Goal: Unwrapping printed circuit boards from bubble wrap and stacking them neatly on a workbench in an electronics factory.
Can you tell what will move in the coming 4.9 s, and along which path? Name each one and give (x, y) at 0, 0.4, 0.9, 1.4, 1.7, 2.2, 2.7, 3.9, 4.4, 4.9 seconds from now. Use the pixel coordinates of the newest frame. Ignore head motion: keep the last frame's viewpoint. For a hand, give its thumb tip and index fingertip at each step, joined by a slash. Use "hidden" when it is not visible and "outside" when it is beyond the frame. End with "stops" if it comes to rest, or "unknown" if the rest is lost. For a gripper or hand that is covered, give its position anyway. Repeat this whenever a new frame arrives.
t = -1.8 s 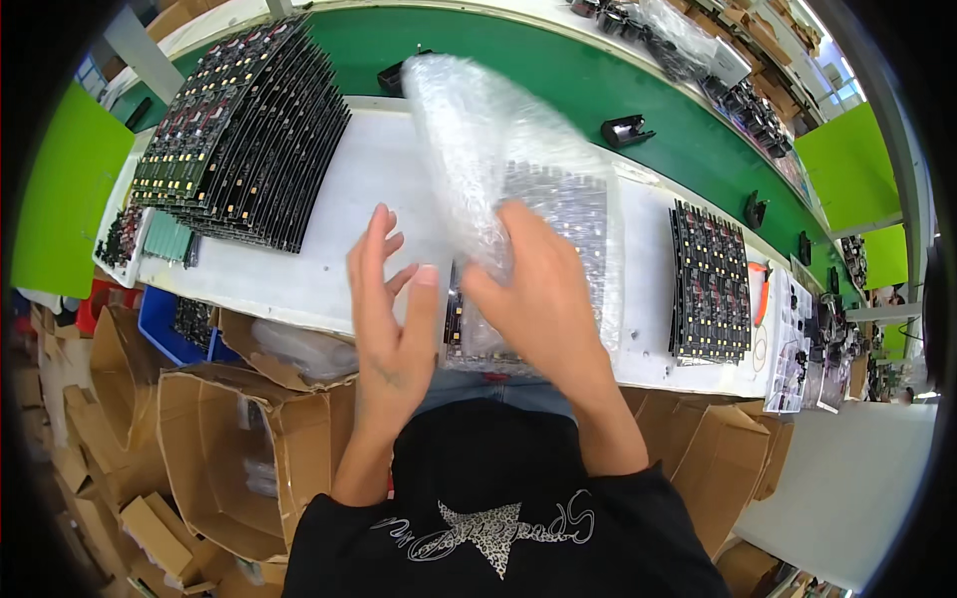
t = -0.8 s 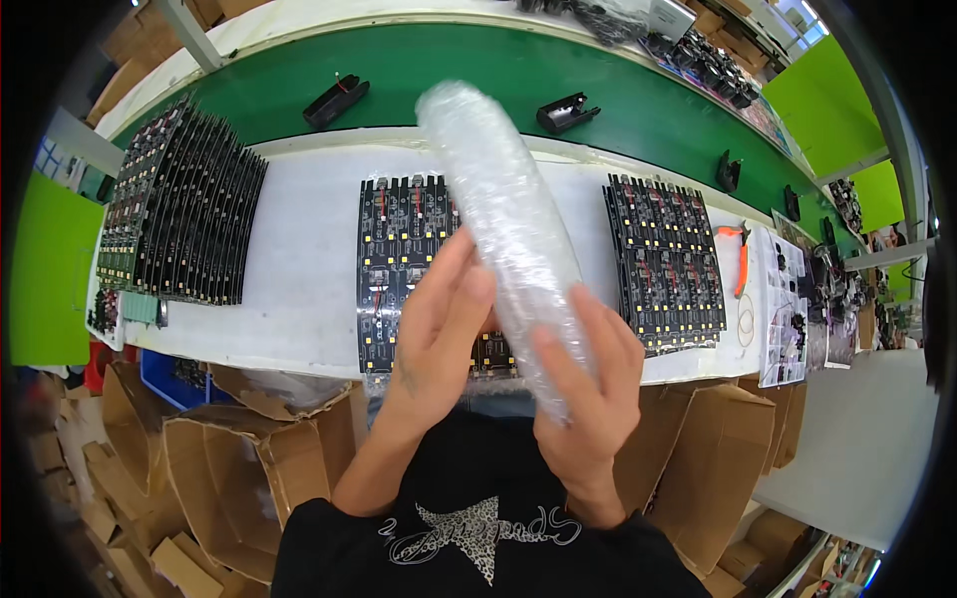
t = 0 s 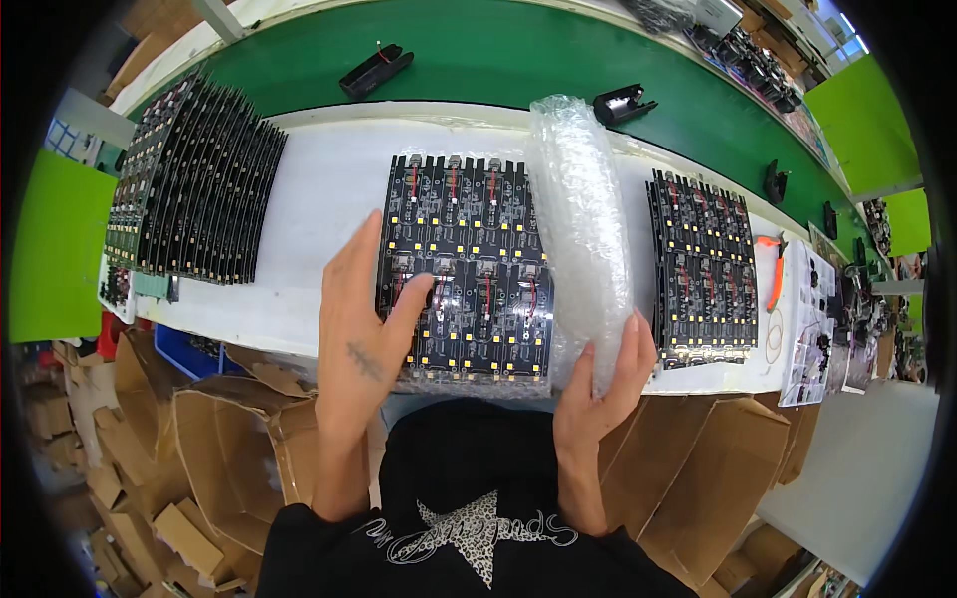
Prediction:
bubble wrap sheet: (583, 239) (588, 248) (579, 243) (595, 151) (594, 193) (580, 208) (576, 199) (328, 239) (432, 265) (538, 244)
black circuit board panel: (468, 266) (477, 266) (473, 277) (751, 297) (739, 277) (724, 261) (709, 266) stops
left hand: (422, 285)/(385, 224) (410, 297)/(383, 243) (352, 307)/(341, 241) (697, 264)/(688, 197) (708, 277)/(700, 225) (697, 271)/(694, 231) (675, 304)/(684, 250) (299, 315)/(352, 282) (344, 284)/(382, 225) (546, 355)/(536, 267)
right hand: (591, 350)/(632, 316) (581, 341)/(623, 314) (571, 344)/(616, 306) (555, 351)/(591, 318) (558, 350)/(605, 305) (557, 349)/(606, 305) (563, 344)/(605, 308) (332, 340)/(297, 311) (424, 511)/(520, 381) (528, 420)/(540, 380)

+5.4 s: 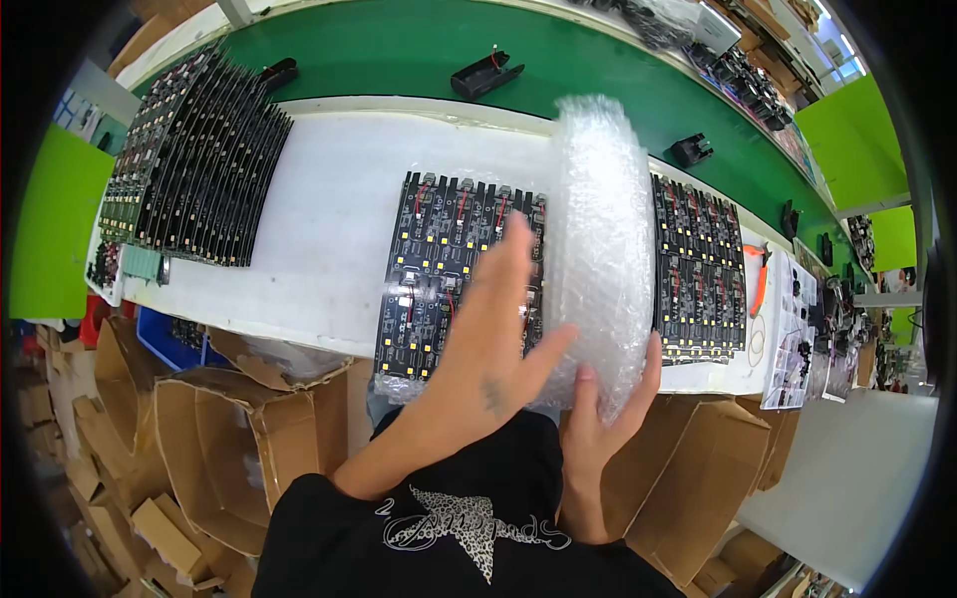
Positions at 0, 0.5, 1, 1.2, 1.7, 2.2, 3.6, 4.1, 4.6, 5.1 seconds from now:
bubble wrap sheet: (601, 254) (590, 261) (552, 378) (570, 326) (609, 199) (599, 262) (481, 241) (520, 256) (601, 251) (590, 254)
black circuit board panel: (456, 277) (467, 282) (570, 220) (698, 250) (698, 268) stops
left hand: (558, 329)/(520, 234) (414, 307)/(398, 250) (481, 230)/(466, 144) (691, 256)/(687, 199) (700, 297)/(704, 250) (536, 351)/(528, 288) (419, 278)/(430, 204) (527, 300)/(499, 227) (458, 300)/(412, 238) (399, 290)/(379, 239)
right hand: (585, 374)/(641, 338) (581, 361)/(620, 329) (566, 358)/(607, 322) (564, 359)/(609, 319) (560, 364)/(605, 321) (580, 366)/(634, 331) (506, 482)/(622, 358) (533, 384)/(559, 353) (595, 336)/(634, 303) (590, 334)/(630, 299)

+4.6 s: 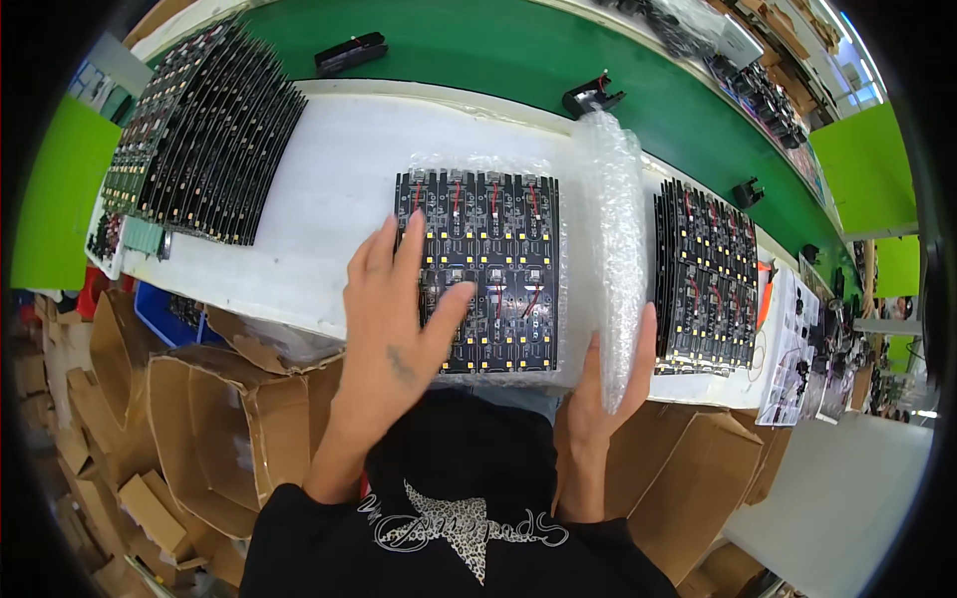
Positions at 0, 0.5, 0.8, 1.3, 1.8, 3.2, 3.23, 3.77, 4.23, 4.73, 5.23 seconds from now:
bubble wrap sheet: (613, 254) (602, 256) (596, 254) (576, 299) (589, 311) (353, 239) (372, 234) (645, 276) (560, 239) (582, 238) (578, 241)
black circuit board panel: (478, 269) (476, 276) (432, 274) (724, 284) (726, 293) (714, 276) stops
left hand: (467, 294)/(423, 227) (407, 279)/(389, 226) (332, 274)/(328, 221) (722, 231)/(728, 189) (729, 255)/(728, 219) (325, 305)/(313, 242) (310, 311)/(300, 241) (584, 292)/(597, 239) (551, 278)/(544, 229) (474, 277)/(413, 204) (394, 263)/(390, 216)
right hand: (601, 340)/(643, 309) (595, 337)/(639, 305) (591, 338)/(633, 302) (565, 352)/(593, 322) (577, 348)/(625, 303) (393, 363)/(419, 294) (419, 368)/(458, 296) (568, 474)/(675, 355) (538, 383)/(577, 332) (576, 335)/(640, 297) (578, 333)/(637, 297)

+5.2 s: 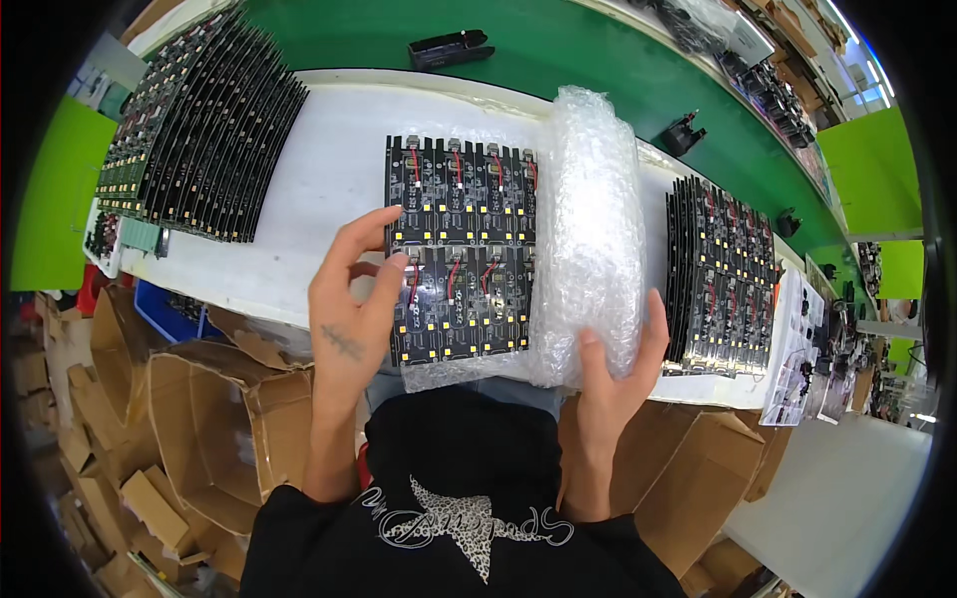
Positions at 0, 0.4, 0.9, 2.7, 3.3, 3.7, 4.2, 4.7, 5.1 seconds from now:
bubble wrap sheet: (591, 239) (592, 242) (539, 357) (509, 246) (474, 201) (610, 231) (586, 197) stops
black circuit board panel: (461, 248) (440, 243) (557, 209) (734, 284) stops
left hand: (401, 261)/(397, 212) (345, 261)/(338, 236) (366, 171)/(358, 108) (417, 252)/(411, 192) (447, 320)/(398, 197) (521, 326)/(471, 158) (583, 319)/(532, 141) (584, 311)/(547, 165) (572, 304)/(542, 195)
right hand: (589, 333)/(649, 298) (589, 333)/(645, 300) (554, 331)/(610, 292) (559, 338)/(591, 293) (504, 407)/(610, 312) (514, 550)/(845, 153) (533, 324)/(677, 98) (555, 250)/(641, 81) (596, 260)/(656, 89)

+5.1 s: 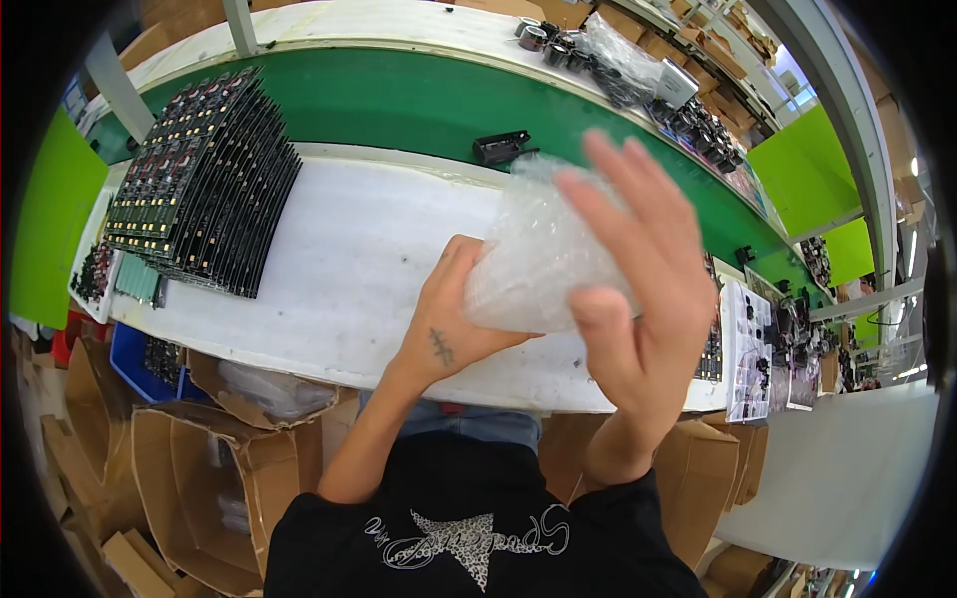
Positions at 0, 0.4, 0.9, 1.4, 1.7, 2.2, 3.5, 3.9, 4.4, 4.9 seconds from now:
bubble wrap sheet: (541, 251) (565, 241) (536, 274) (270, 359) (220, 424) (275, 376) (291, 374) (289, 380) (282, 384) hidden
left hand: (538, 332)/(507, 251) (532, 323)/(502, 255) (504, 354)/(496, 304) (266, 445)/(249, 412) (215, 446)/(180, 445) (299, 386)/(268, 364) (292, 385)/(267, 373) (313, 396)/(285, 382) (341, 396)/(323, 386) (327, 406)/(327, 413)
right hand: (554, 275)/(581, 175) (565, 310)/(663, 166) (562, 298)/(576, 230) (418, 341)/(419, 290) (405, 336)/(403, 302) (426, 327)/(427, 304) (425, 334)/(424, 330) (417, 343)/(414, 339) (405, 350)/(401, 346) (379, 370)/(380, 359)

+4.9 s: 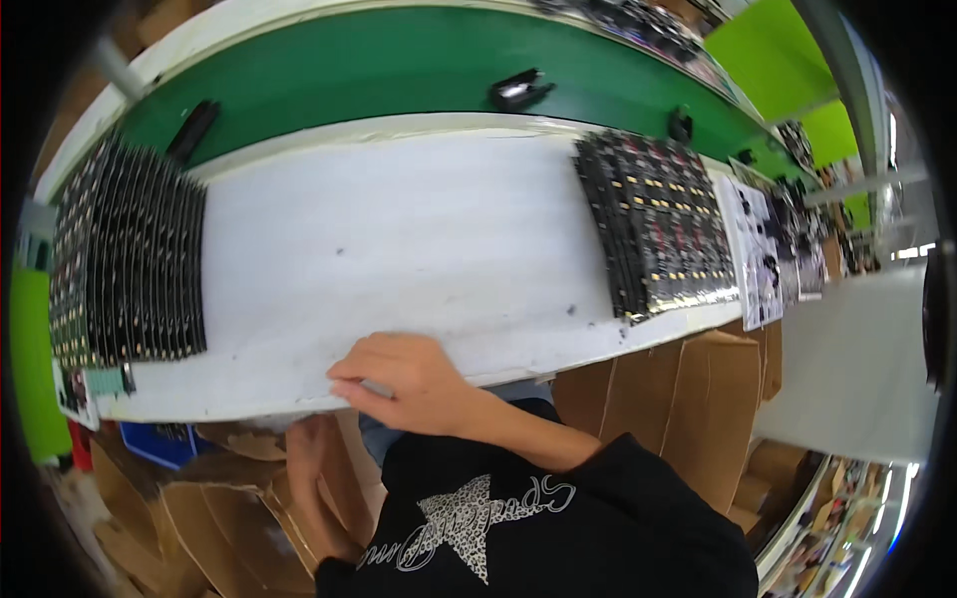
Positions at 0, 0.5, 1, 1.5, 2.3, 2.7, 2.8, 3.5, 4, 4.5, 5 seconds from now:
black circuit board panel: (665, 221) (665, 221) (658, 225) (657, 232) (475, 244) hidden hidden hidden hidden hidden hidden
short stack of circuit board panels: (655, 224) (655, 224) (652, 231) (650, 234) (466, 178) (478, 199) (470, 195) (466, 196) (466, 177) (469, 182) (471, 188)
left hand: (325, 418)/(329, 424) (562, 212)/(541, 194) (634, 188)/(602, 187) (644, 190)/(590, 178) (396, 256)/(329, 165) (374, 301)/(317, 181) (384, 320)/(319, 191) (416, 344)/(318, 172) (423, 323)/(330, 186) (277, 320)/(329, 187) (266, 311)/(326, 202)
right hand: (345, 390)/(343, 378) (764, 209)/(746, 201) (716, 195)/(677, 207) (711, 193)/(674, 194) (575, 231)/(614, 124) (669, 224)/(592, 151) (663, 226)/(582, 154) (609, 200)/(539, 178) (629, 204)/(560, 175) (626, 212)/(554, 181) (630, 216)/(561, 176)

